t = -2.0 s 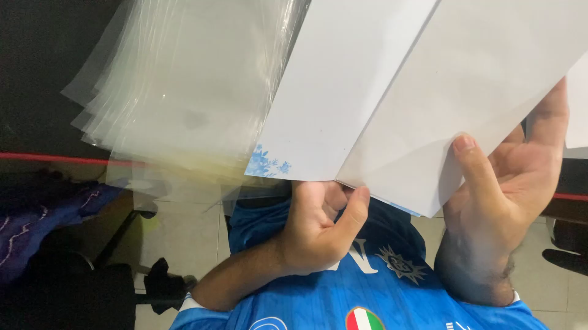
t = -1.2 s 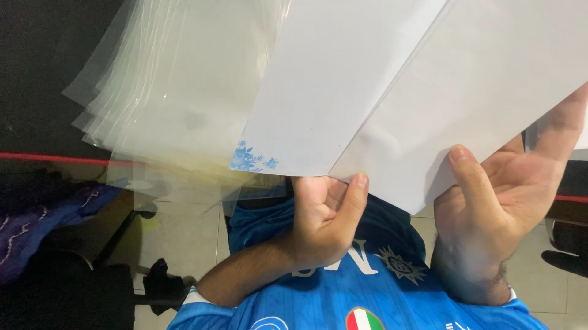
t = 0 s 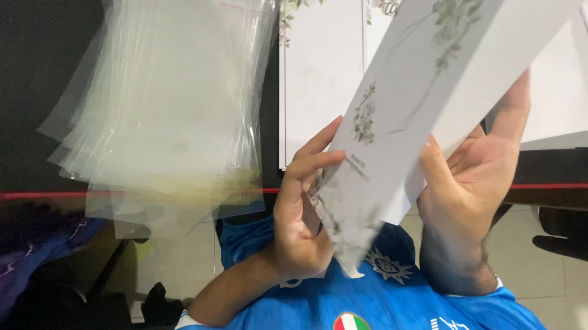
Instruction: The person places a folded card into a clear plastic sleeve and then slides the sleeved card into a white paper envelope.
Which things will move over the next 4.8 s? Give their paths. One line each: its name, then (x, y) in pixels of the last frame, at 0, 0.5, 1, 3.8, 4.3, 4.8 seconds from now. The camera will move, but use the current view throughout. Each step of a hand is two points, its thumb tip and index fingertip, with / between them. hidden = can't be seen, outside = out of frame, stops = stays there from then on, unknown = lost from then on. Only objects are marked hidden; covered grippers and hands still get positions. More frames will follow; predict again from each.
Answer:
folded floral invitation card: (404, 115) (447, 108) (443, 125) (392, 105) (439, 91) (453, 93)
white paper envelope: (492, 78) (493, 43) (495, 3) hidden outside outside
clear plastic sleeve: hidden hidden hidden (301, 126) (385, 142) (376, 124)
left hand: (353, 213)/(339, 155) (359, 190)/(367, 159) (387, 255)/(381, 170) (232, 195)/(225, 169) (335, 229)/(331, 157) (327, 230)/(326, 129)
right hand: (425, 128)/(520, 58) (512, 130)/(496, 62) (475, 118)/(492, 65) (413, 164)/(422, 134) (453, 128)/(465, 65) (459, 111)/(440, 106)

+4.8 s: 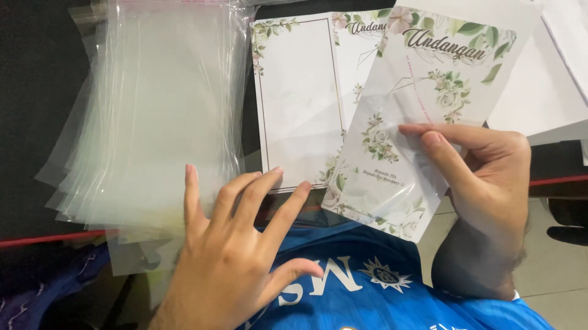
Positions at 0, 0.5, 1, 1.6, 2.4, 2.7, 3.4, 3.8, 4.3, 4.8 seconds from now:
folded floral invitation card: (418, 121) (422, 118) (425, 116) (428, 122) (401, 70) (386, 67) (383, 91) (381, 112) (366, 118) (406, 108)
white paper envelope: (482, 13) (468, 21) (486, 22) (479, 16) hidden hidden (432, 3) (422, 22) (402, 24) hidden
clear plastic sleeve: (354, 160) (330, 179) (306, 176) (313, 180) (118, 78) (192, 96) (315, 126) (305, 159) (268, 198) (273, 230)
left hand: (328, 273)/(306, 185) (360, 114)/(399, 91) (370, 109)/(379, 101) (375, 115)/(390, 107) (275, 62)/(272, 33) (270, 103)/(267, 90) (378, 166)/(368, 149) (332, 148)/(317, 60) (322, 161)/(322, 135) (305, 192)/(302, 168)
right hand: (426, 140)/(409, 133) (422, 143)/(409, 134) (418, 143)/(411, 135) (422, 139)/(415, 135) (401, 100)/(395, 66) (380, 110)/(382, 52) (382, 125)/(372, 113) (374, 148)/(366, 140) (368, 144)/(361, 136) (409, 133)/(409, 105)

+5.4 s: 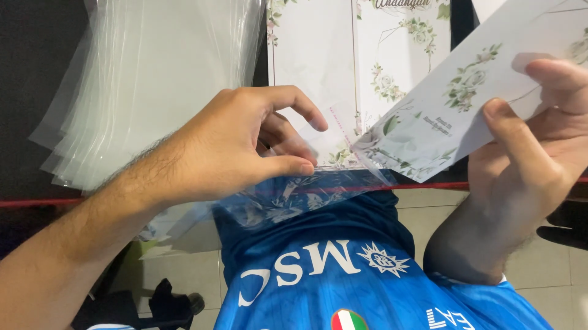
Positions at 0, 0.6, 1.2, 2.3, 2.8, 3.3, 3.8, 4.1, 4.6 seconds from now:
folded floral invitation card: (496, 73) (482, 69) (430, 76) (423, 85) (414, 72) (416, 75) (415, 84) (403, 91) (395, 124)
white paper envelope: hidden hidden hidden hidden outside outside outside outside (503, 7)
clear plastic sleeve: (271, 188) (269, 198) (286, 195) (330, 184) (335, 179) (328, 186) (338, 182) (337, 181) (343, 191)
left hand: (315, 174)/(323, 134) (316, 177)/(321, 132) (330, 155)/(327, 112) (345, 161)/(331, 106) (340, 152)/(327, 97) (339, 156)/(327, 102) (338, 156)/(325, 102) (342, 156)/(330, 98) (345, 174)/(335, 108)
right hand: (496, 108)/(533, 74) (482, 108)/(517, 65) (432, 117)/(451, 64) (431, 107)/outside (427, 108)/(574, 12) (450, 106)/(541, 17) (452, 105)/(507, 28) (441, 119)/(482, 42) (456, 102)/(484, 46)

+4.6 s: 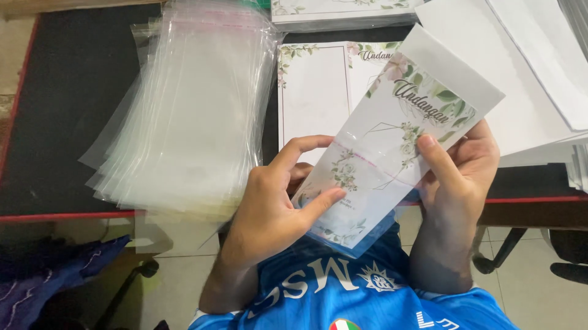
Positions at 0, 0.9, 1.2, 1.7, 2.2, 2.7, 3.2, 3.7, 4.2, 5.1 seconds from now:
folded floral invitation card: (381, 156) (342, 182) (341, 193) (331, 203) (321, 188) (358, 198) (385, 187) (364, 177) (361, 157) (378, 76)
white paper envelope: (450, 72) (375, 104) (364, 146) (349, 164) (310, 122) (309, 157) (311, 131) (303, 83) (351, 39) (471, 13)
clear plastic sleeve: (340, 211) (342, 192) (340, 195) (329, 201) (318, 183) (355, 196) (382, 184) (362, 169) (363, 144) (396, 66)
left hand: (342, 196)/(331, 143) (331, 175)/(312, 124) (336, 178)/(320, 127) (326, 169)/(305, 128) (258, 145)/(231, 125) (288, 187)/(251, 135) (341, 223)/(297, 163) (319, 201)/(284, 146) (329, 234)/(306, 163) (363, 155)/(364, 141)
right hand: (428, 139)/(446, 98) (420, 132)/(418, 122) (410, 149)/(389, 137) (393, 179)/(376, 149) (376, 196)/(368, 183) (419, 209)/(411, 195) (433, 182)/(436, 185) (420, 166)/(412, 128) (420, 165)/(425, 88) (416, 134)/(443, 76)

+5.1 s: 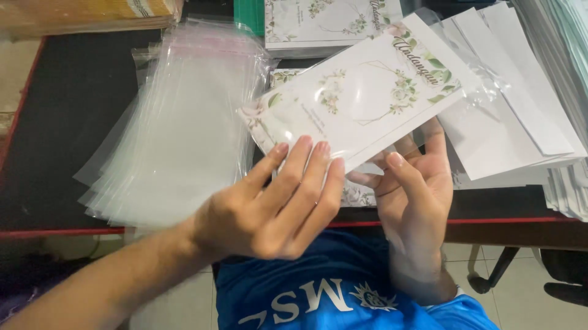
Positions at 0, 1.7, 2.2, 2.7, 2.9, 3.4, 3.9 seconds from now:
folded floral invitation card: (354, 103) (338, 0) (331, 2) stops
white paper envelope: (439, 48) outside outside outside stops
clear plastic sleeve: (367, 96) outside outside (342, 3) stops
white paper envelope: (501, 101) (501, 101) (501, 101) (501, 101) (501, 101) (488, 85) (487, 84)
left hand: (333, 179)/(336, 165) (315, 30)/outside (367, 10)/outside (368, 26)/outside (376, 26)/outside (375, 40)/outside (403, 41)/outside
right hand: (390, 158)/(417, 104) (369, 180)/(377, 181) unknown

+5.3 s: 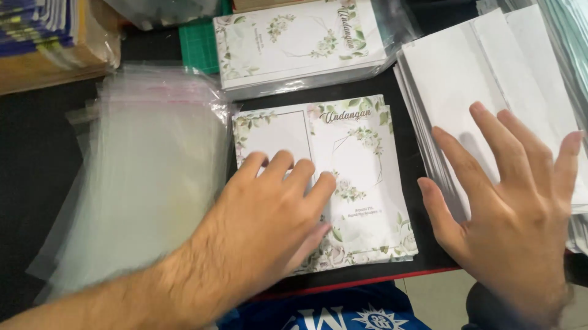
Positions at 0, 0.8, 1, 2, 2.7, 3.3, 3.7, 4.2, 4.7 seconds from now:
folded floral invitation card: (320, 183) (320, 183) (320, 183) (317, 189) (312, 195) (276, 184) (282, 187) (295, 177) (308, 183)
white paper envelope: (478, 105) (478, 105) (478, 105) (478, 105) (497, 126) (376, 165) stops
left hand: (328, 226)/(317, 184) (375, 294)/(325, 207) (366, 252)/(312, 185) (345, 252)/(314, 190) (285, 280)/(295, 220) (216, 254)/(224, 199) (291, 281)/(238, 216) (291, 276)/(247, 209) (304, 289)/(259, 214)
right hand: (422, 181)/(438, 135) (472, 198)/(505, 175) (483, 203)/(525, 177) (530, 213)/(555, 210) (587, 229)/outside (380, 278)/(389, 279) (370, 282)/(373, 260) (373, 280)/(375, 246) (368, 272)/(361, 262)

